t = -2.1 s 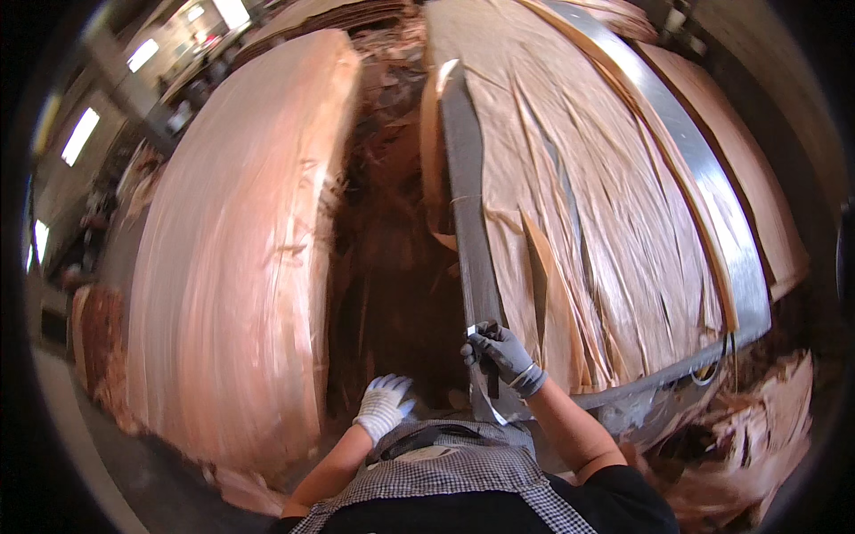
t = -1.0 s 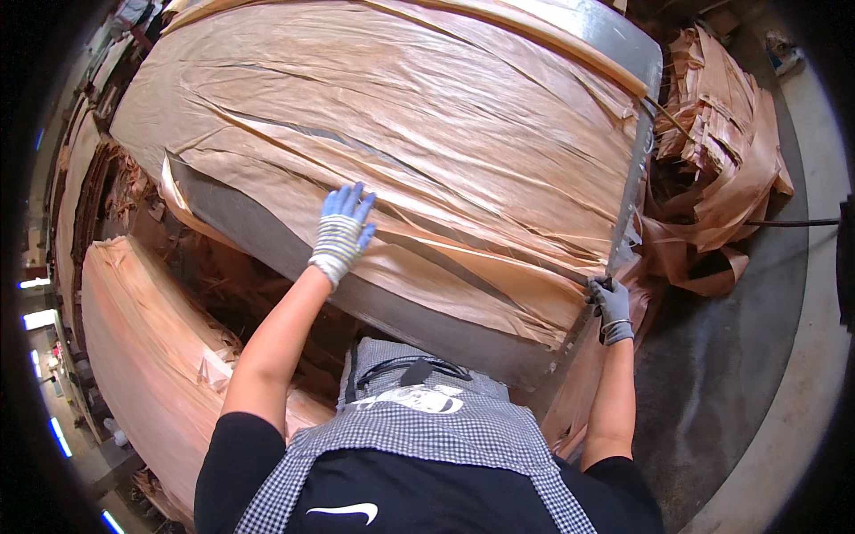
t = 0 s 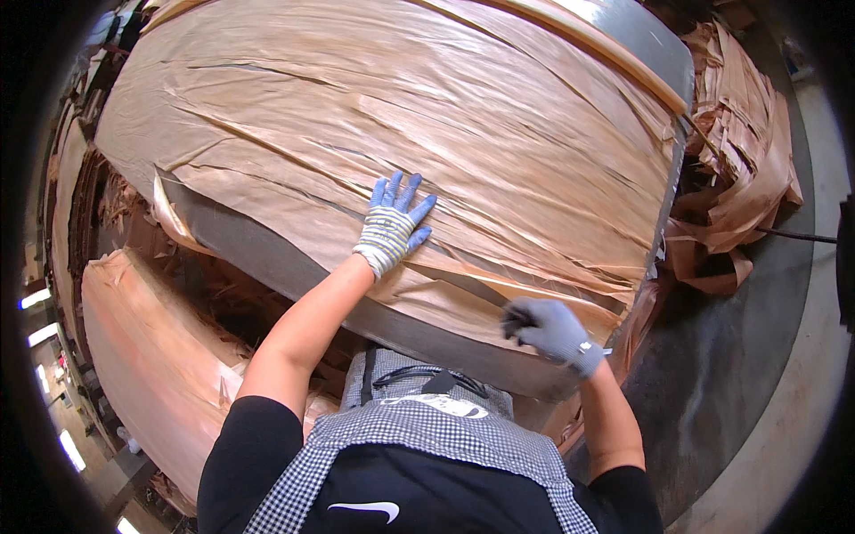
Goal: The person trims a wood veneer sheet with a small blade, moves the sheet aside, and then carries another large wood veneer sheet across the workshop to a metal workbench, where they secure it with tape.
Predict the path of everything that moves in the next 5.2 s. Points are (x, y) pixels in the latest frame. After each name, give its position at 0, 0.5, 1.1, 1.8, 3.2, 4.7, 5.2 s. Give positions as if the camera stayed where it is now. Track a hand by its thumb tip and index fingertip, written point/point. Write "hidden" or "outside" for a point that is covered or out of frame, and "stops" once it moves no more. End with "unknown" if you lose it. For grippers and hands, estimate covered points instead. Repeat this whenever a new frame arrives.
wrinkled wood veneer sheet: (401, 154) (401, 154) (401, 154) (401, 154) (276, 118) (323, 128) (323, 128)
small dark blade: (516, 319) (490, 211) (457, 348) (395, 172) (254, 163) (272, 95) (391, 109)
long white tape strip: hidden (582, 339) (441, 359) (388, 233) (238, 207) (266, 182) (314, 186)
left hand: (427, 231)/(435, 197) (461, 232)/(470, 203) (348, 196)/(357, 170) (353, 194)/(361, 167) (241, 99)/(244, 84) (248, 104)/(261, 83) (324, 109)/(334, 79)
right hand: (519, 329)/(508, 314) (472, 205)/(475, 223) (460, 352)/(460, 347) (377, 171)/(380, 180) (251, 168)/(252, 163) (271, 96)/(278, 98) (375, 108)/(376, 116)

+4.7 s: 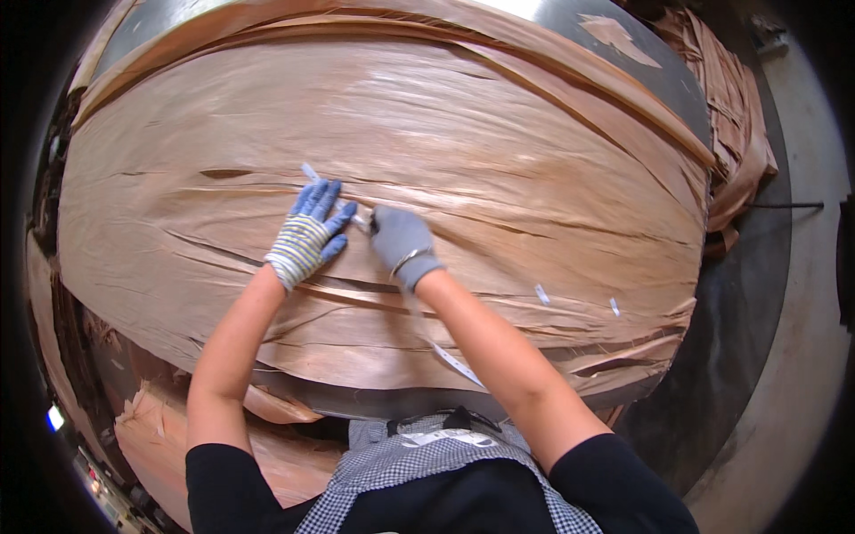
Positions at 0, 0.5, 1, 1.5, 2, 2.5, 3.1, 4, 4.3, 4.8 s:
small dark blade: (373, 220) (541, 234) (590, 240) (519, 307) (465, 272) (461, 296) (389, 256) (341, 238) (661, 405) (688, 436)
long white tape strip: (434, 344) (480, 328) (501, 363) (499, 381) (499, 370) (496, 389) (429, 342) (356, 309) (607, 391) (660, 429)
left hand: (341, 238)/(352, 205) (476, 246)/(479, 205) (471, 262)/(480, 233) (421, 311)/(433, 284) (412, 312)/(426, 289) (435, 315)/(446, 285) (271, 275)/(253, 247) (266, 280)/(259, 249) (363, 300)/(361, 265) (586, 383)/(606, 361)
right hand: (376, 224)/(382, 223) (523, 232)/(521, 239) (582, 237)/(579, 238) (503, 306)/(499, 301) (444, 278)/(443, 281) (450, 303)/(453, 305) (374, 267)/(377, 265) (329, 260)/(331, 260) (676, 395)/(675, 391) (692, 432)/(691, 431)

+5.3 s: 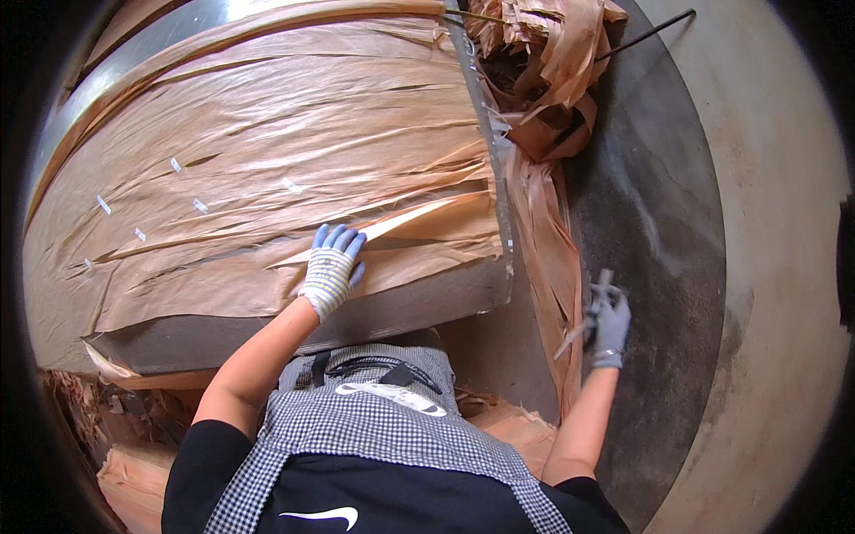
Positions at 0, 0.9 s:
small dark blade: (605, 295) (491, 213)
long white tape strip: (583, 324) (474, 214)
left hand: (359, 265)/(362, 235) (439, 249)/(437, 213)
right hand: (603, 289)/(602, 289) (484, 218)/(486, 221)

